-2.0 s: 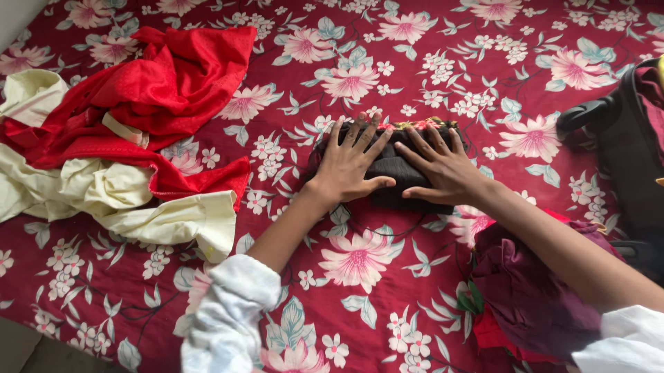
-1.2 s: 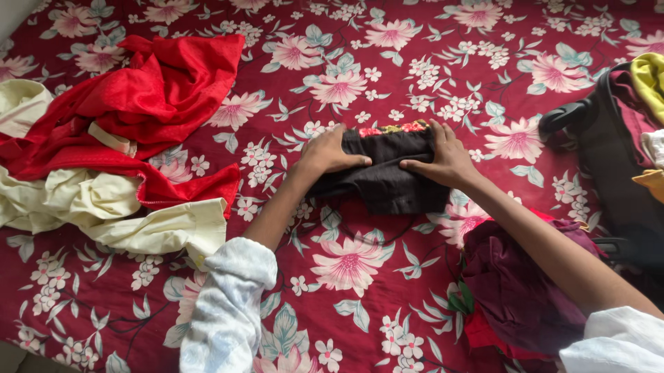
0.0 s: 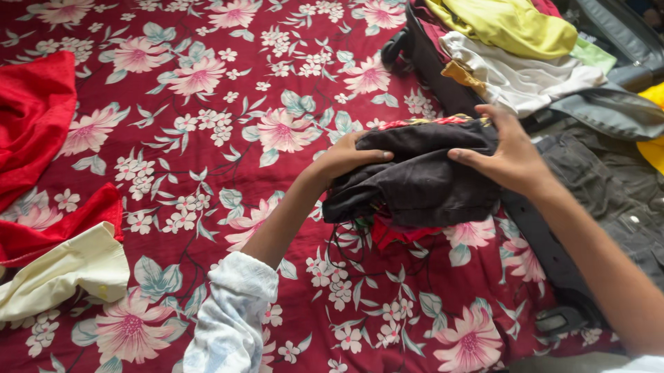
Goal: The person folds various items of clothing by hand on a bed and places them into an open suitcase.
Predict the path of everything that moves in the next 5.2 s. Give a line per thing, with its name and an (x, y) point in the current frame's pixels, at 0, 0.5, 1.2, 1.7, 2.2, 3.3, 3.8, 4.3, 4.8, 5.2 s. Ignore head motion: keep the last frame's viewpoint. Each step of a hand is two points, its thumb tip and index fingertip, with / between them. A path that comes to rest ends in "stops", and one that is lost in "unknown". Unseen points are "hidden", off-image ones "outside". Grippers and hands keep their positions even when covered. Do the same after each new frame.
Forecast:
black garment with floral embroidery: (417, 172) (418, 158) (422, 174) (409, 187) (400, 187) (400, 197) (399, 163) (407, 179) (391, 178) (384, 174)
left hand: (389, 157)/(386, 147) (396, 137)/(399, 110) (422, 142)/(437, 93) (410, 167)/(425, 122) (412, 170)/(422, 126) (416, 163)/(425, 128) (393, 184)/(395, 154) (372, 202)/(374, 173) (382, 209)/(373, 171) (372, 212)/(363, 174)
right hand: (455, 155)/(482, 107) (470, 152)/(498, 122) (435, 198)/(453, 153) (396, 220)/(413, 159) (395, 216)/(417, 158) (405, 213)/(425, 166) (391, 213)/(402, 171) (364, 231)/(383, 181) (377, 229)/(390, 179) (378, 216)/(389, 176)

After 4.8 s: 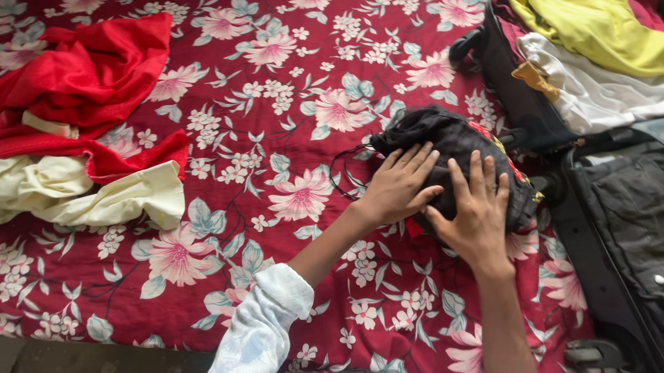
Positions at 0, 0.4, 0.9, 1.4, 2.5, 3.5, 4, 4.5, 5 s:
black garment with floral embroidery: (452, 161) (444, 157) (450, 147) (446, 149) (427, 148) outside (654, 23) (645, 19) (611, 46)
left hand: (435, 190)/(434, 151) (422, 192)/(422, 153) (427, 182)/(427, 142) (418, 182)/(410, 135) (410, 175)/(378, 171) (596, 5)/(581, 14) (620, 4)/outside (613, 29)/outside (573, 53)/(588, 19)
right hand: (426, 208)/(452, 161) (429, 196)/(450, 159) (433, 185)/(454, 148) (468, 155)/(486, 132) (443, 126)/(448, 119) outside (644, 42)/outside (634, 36)/outside (567, 71)/(606, 43)

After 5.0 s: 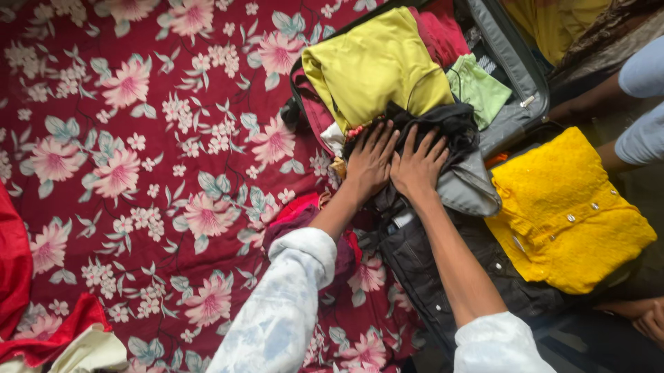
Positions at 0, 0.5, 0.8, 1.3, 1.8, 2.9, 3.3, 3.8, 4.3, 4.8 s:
black garment with floral embroidery: (417, 140) (415, 137) (412, 136) (411, 134) (417, 144) (395, 188) stops
maroon garment: (334, 254) (334, 254) (334, 254) (334, 254) (334, 254) (296, 276) (302, 275) (300, 278) (315, 246) (355, 173)
left hand: (390, 157)/(395, 128) (393, 156)/(397, 127) (393, 156)/(397, 128) (390, 155)/(394, 127) (392, 166)/(398, 138) (319, 242)/(311, 220) (312, 257)/(307, 240) (310, 264)/(303, 243) (259, 234)/(307, 222) (346, 173)/(340, 149)
right hand: (394, 156)/(417, 128) (393, 155)/(416, 126) (393, 155)/(415, 125) (389, 152)/(413, 123) (392, 169)/(417, 140) (323, 261)/(323, 236) (319, 263)/(328, 246) (309, 279)/(306, 264) (343, 233)/(327, 208) (375, 158)/(384, 138)

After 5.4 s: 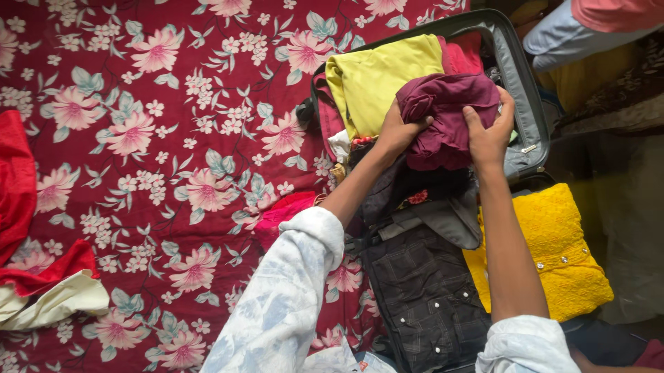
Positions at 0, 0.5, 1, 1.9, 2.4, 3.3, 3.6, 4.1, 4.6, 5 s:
maroon garment: (448, 119) (429, 95) (431, 96) (426, 98) (423, 94) (438, 138) stops
pink garment with gold trim: (282, 218) (282, 218) (282, 218) (282, 218) (282, 218) (282, 218) (282, 218) (282, 218) (300, 230) (300, 237)
left hand: (432, 119)/(419, 89) (445, 124)/(442, 82) (440, 130)/(431, 86) (436, 131)/(428, 88) (432, 131)/(421, 87) (400, 168)/(394, 134) (362, 185)/(362, 160) (310, 210)/(304, 188) (291, 212)/(263, 198) (289, 223)/(276, 215)
right hand: (464, 107)/(491, 85) (419, 132)/(432, 100) (415, 130)/(433, 97) (412, 130)/(430, 98) (409, 129)/(425, 98) (381, 169)/(396, 137) (360, 196)/(369, 166) (327, 213)/(332, 189) (312, 222)/(327, 196) (307, 227)/(331, 198)

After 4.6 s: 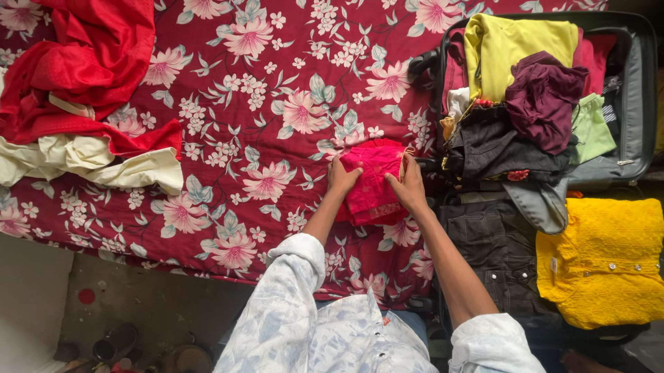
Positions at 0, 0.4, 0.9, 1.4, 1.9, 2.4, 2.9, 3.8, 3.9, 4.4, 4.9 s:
pink garment with gold trim: (373, 181) (376, 184) (384, 170) (452, 149) (497, 93) (471, 80) (474, 84) (474, 82) (475, 81) (477, 79) (464, 76)
left hand: (362, 169)/(337, 153) (363, 175)/(351, 166) (382, 158)/(378, 145) (430, 155)/(430, 135) (472, 106)/(465, 84) (459, 102)/(427, 59) (472, 92)/(465, 53) (478, 97)/(464, 57) (478, 96)/(467, 55) (479, 95)/(468, 53) (468, 92)/(455, 54)
right hand: (387, 175)/(406, 152) (382, 177)/(410, 154) (401, 168)/(412, 140) (471, 130)/(470, 111) (516, 71)/(531, 48) (470, 81)/(494, 48) (464, 94)/(485, 59) (466, 91)/(484, 60) (466, 92)/(485, 61) (467, 91)/(487, 59) (453, 92)/(471, 61)

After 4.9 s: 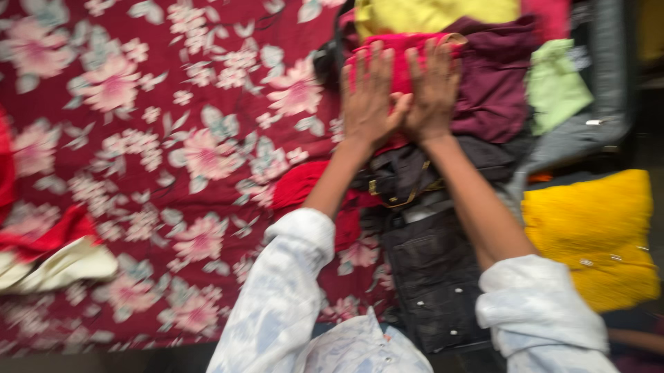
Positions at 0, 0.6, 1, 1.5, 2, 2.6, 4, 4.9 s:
pink garment with gold trim: (402, 83) (399, 97) (402, 95) (404, 93) (406, 92) (401, 86) (381, 140) (378, 142)
left hand: (410, 96)/(387, 53) (406, 163)/(383, 126) (401, 153)/(386, 124) (399, 142)/(369, 121) (399, 111)/(381, 70) (399, 111)/(383, 69) (339, 194)/(323, 166) (300, 250)/(275, 231)
right hand: (392, 95)/(409, 55) (414, 163)/(409, 119) (411, 164)/(411, 121) (410, 155)/(417, 113) (396, 93)/(409, 51) (394, 90)/(408, 46) (357, 191)/(367, 151) (312, 265)/(300, 240)

